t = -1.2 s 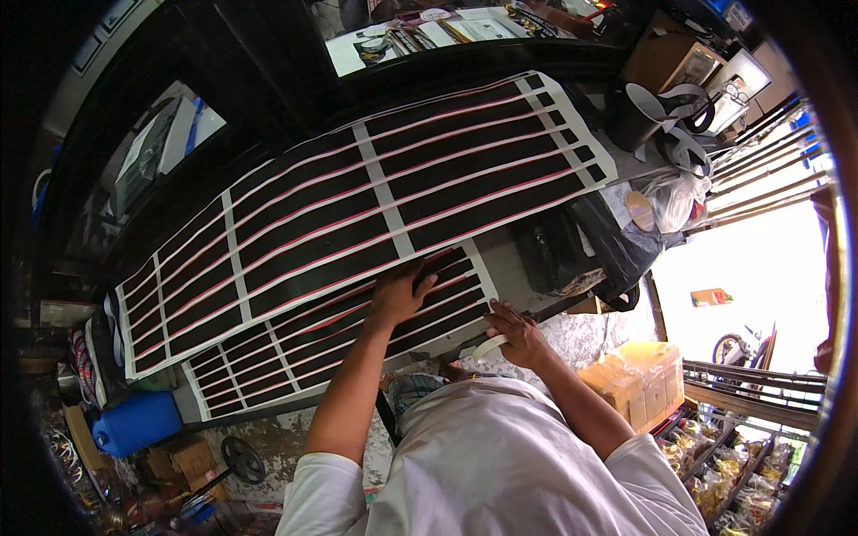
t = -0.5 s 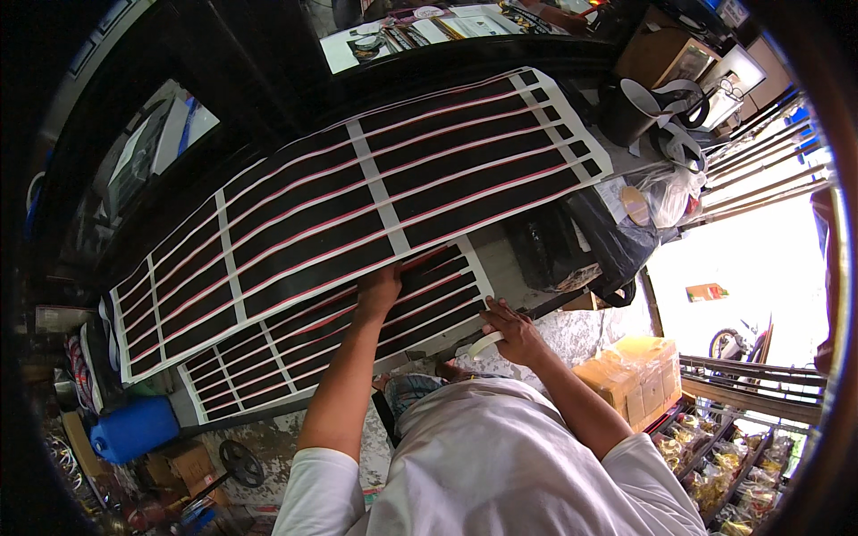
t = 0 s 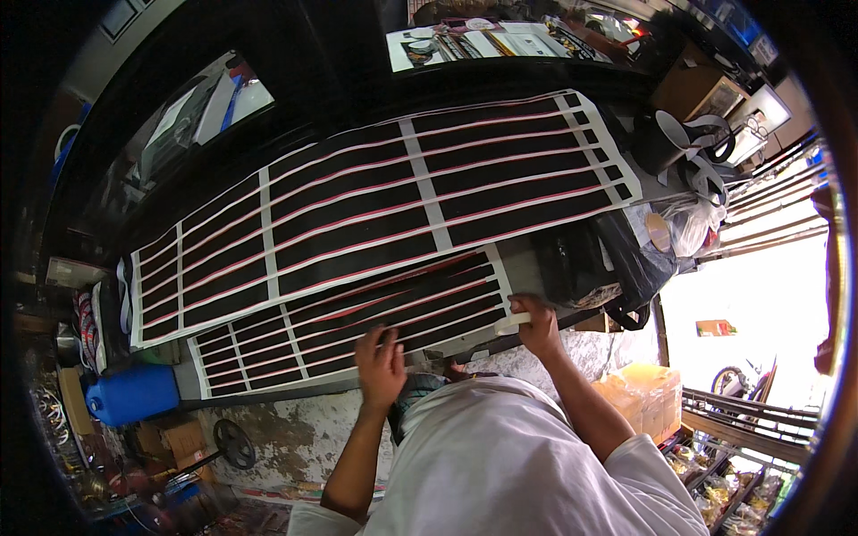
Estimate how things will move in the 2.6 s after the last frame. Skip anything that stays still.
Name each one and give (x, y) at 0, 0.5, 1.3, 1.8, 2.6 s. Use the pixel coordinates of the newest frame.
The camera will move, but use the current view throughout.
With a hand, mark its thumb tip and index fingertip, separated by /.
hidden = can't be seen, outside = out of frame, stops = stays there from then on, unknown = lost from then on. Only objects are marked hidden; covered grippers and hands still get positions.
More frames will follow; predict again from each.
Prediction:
roll of white masking tape: (513, 320) (498, 274) (494, 290) (528, 299) (525, 306)
black sheet with red and white stripes: (349, 326) (340, 331) (327, 331) stops
left hand: (397, 346)/(391, 329) (291, 376)/(270, 371) (280, 378)/(266, 369) (315, 368)/(294, 356) (330, 375)/(321, 362)
right hand: (518, 312)/(513, 299) (512, 272)/(504, 259) (495, 287)/(494, 275) (527, 292)/(525, 288) (480, 332)/(473, 317)

